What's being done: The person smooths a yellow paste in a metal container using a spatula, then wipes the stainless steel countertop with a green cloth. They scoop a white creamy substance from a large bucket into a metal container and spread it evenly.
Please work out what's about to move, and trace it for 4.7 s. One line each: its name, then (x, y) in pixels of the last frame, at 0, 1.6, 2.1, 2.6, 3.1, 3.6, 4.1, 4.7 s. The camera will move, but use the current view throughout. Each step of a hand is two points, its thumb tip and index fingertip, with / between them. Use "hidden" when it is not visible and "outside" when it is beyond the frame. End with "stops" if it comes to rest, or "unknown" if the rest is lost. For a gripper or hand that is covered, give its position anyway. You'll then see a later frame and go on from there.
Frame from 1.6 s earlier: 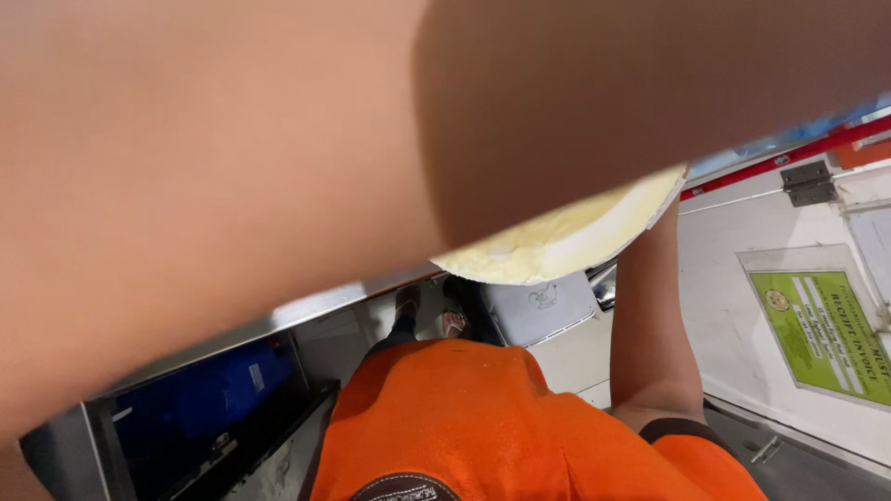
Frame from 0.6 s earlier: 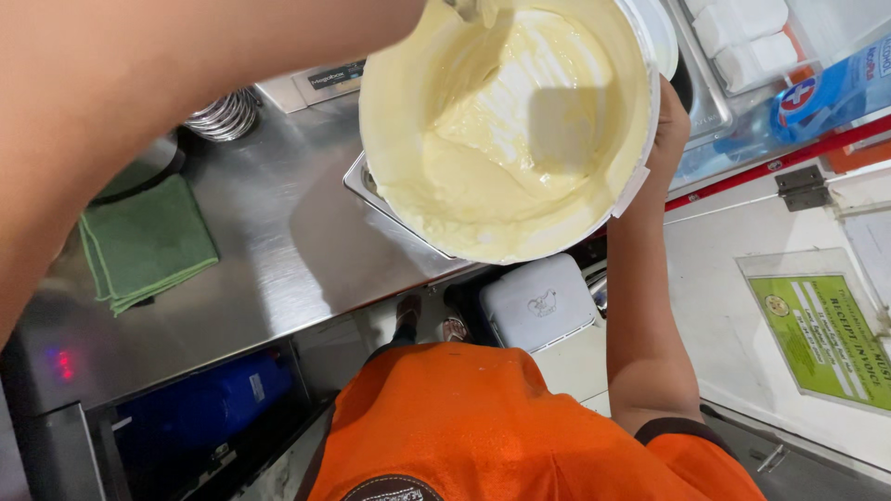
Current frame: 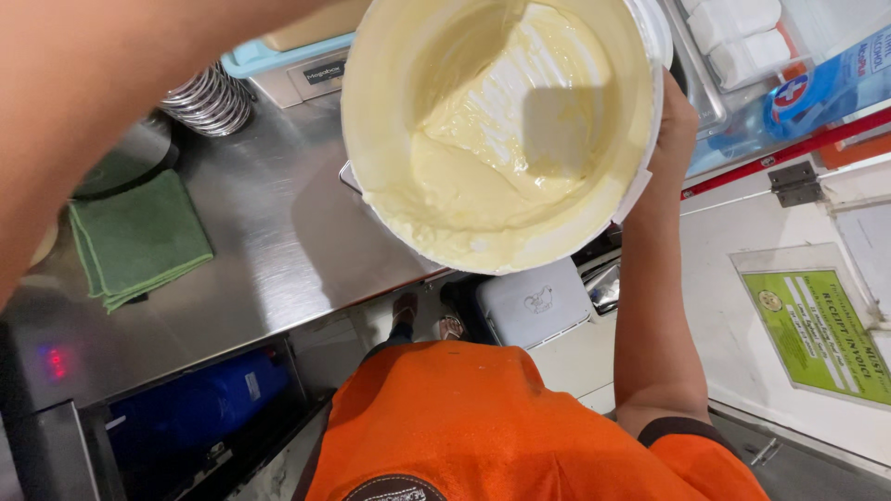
white plastic bucket: (504, 118) (533, 74) (506, 113) (516, 175) (564, 96) (553, 109) (512, 97) (504, 96)
metal spatula: hidden hidden hidden hidden (565, 79) (547, 67) (478, 67) (434, 91)
left hand: (437, 48)/(432, 42) (558, 182)/(558, 170) unknown
right hand: (617, 88)/(617, 60) (616, 93)/(613, 75) (626, 78)/(618, 69) (619, 73)/(623, 35) (708, 45)/(671, 47) (663, 56)/(670, 31) (659, 43)/(621, 46) (651, 47)/(623, 50)

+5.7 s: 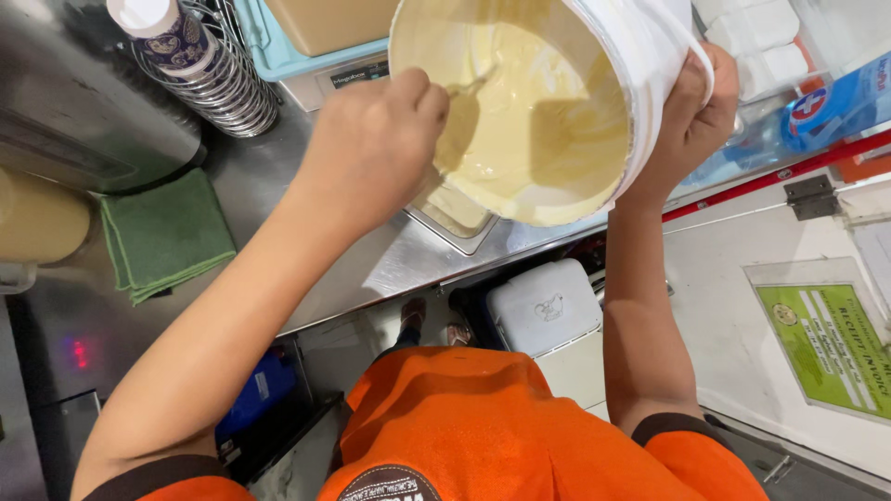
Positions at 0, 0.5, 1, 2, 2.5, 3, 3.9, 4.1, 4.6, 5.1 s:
white plastic bucket: (536, 90) (539, 90) (545, 86) (530, 93) (521, 114) (502, 120) (482, 112) (490, 114) (489, 120) (483, 120)
metal spatula: (466, 88) (460, 76) (468, 74) (445, 95) (487, 224) (458, 211) (461, 199) (423, 184) (443, 216) (414, 197)
left hand: (428, 131)/(429, 116) (431, 117)/(429, 113) (443, 127)/(445, 112) (408, 152)/(413, 127) (474, 250)/(470, 240) (453, 242)/(451, 232) (449, 223)/(448, 213) (411, 212)/(413, 203) (413, 248)/(415, 240) (400, 241)/(400, 230)
right hand: (700, 60)/(672, 62) (697, 70)/(671, 60) (704, 68)/(674, 62) (686, 76)/(658, 91) (680, 100)/(649, 107) (651, 104)/(625, 108) (629, 79)/(610, 84) (638, 81)/(617, 87) (635, 81)/(618, 86) (631, 83)/(613, 82)

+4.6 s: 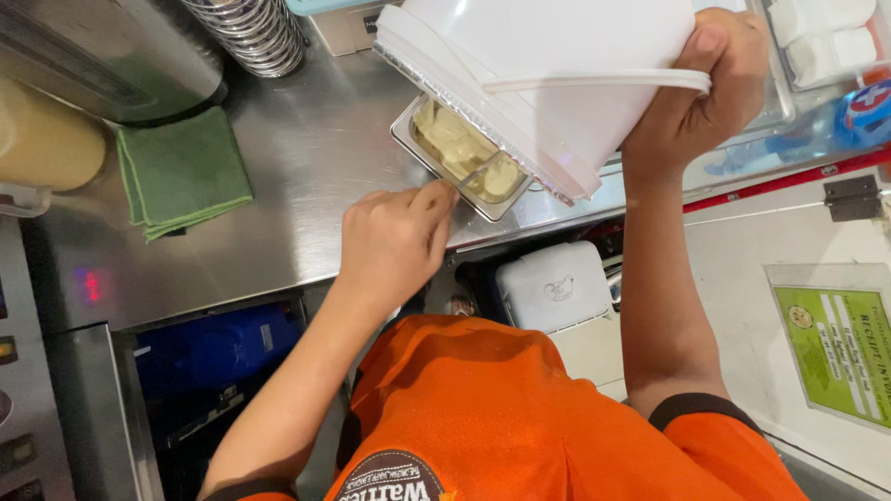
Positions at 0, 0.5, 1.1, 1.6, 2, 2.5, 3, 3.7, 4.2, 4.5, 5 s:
white plastic bucket: (536, 70) (531, 68) (542, 68) (548, 55) (545, 50) (538, 58) (567, 67) (577, 68) (570, 63) (575, 63) (575, 70)
metal spatula: (473, 173) (446, 148) (468, 178) (404, 47) (448, 100) (448, 134) (443, 128) (396, 100) (393, 58) (426, 95) (377, 80)
left hand: (438, 205)/(441, 196) (426, 195)/(428, 183) (426, 213)/(427, 208) (368, 85)/(362, 89) (411, 131)/(404, 138) (395, 151)/(381, 156) (384, 126)/(380, 106) (347, 80)/(341, 62) (344, 27)/outside (379, 56)/(347, 40) (335, 35)/(294, 50)
right hand: (711, 32)/(687, 39) (707, 33)/(683, 33) (717, 35)/(694, 38) outside/(701, 29) outside/(714, 30) (708, 25)/(686, 46) (733, 36)/(741, 1) (737, 55)/(705, 58) (721, 52)/(683, 62) (732, 50)/(689, 69) (727, 62)/(695, 79)

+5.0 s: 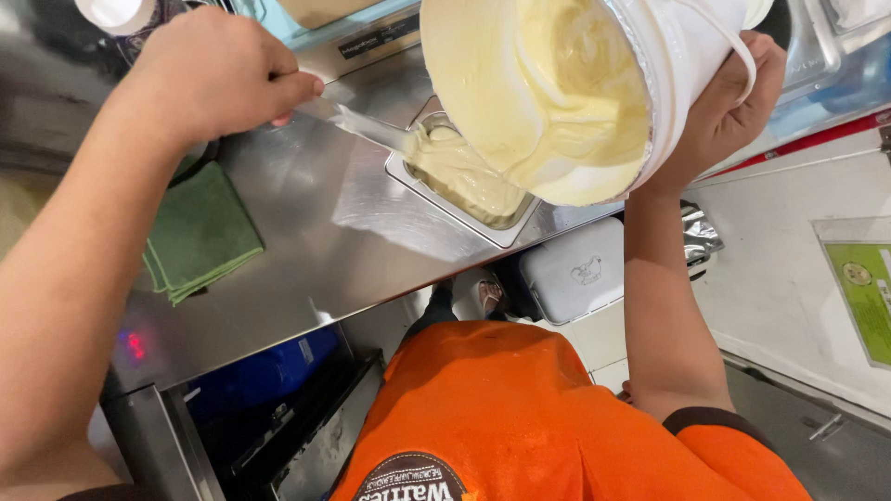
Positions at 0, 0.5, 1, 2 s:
white plastic bucket: (574, 81) (579, 76) (577, 77) (553, 58)
metal spatula: (362, 125) (378, 131) (358, 125) outside
left hand: (310, 90)/(272, 113) (325, 116)/(305, 100) (297, 115)/(291, 97) (324, 82)/(342, 37)
right hand: (751, 55)/(714, 76) (757, 54)/(711, 77) (752, 61)/(710, 75) (755, 31)/(713, 33)

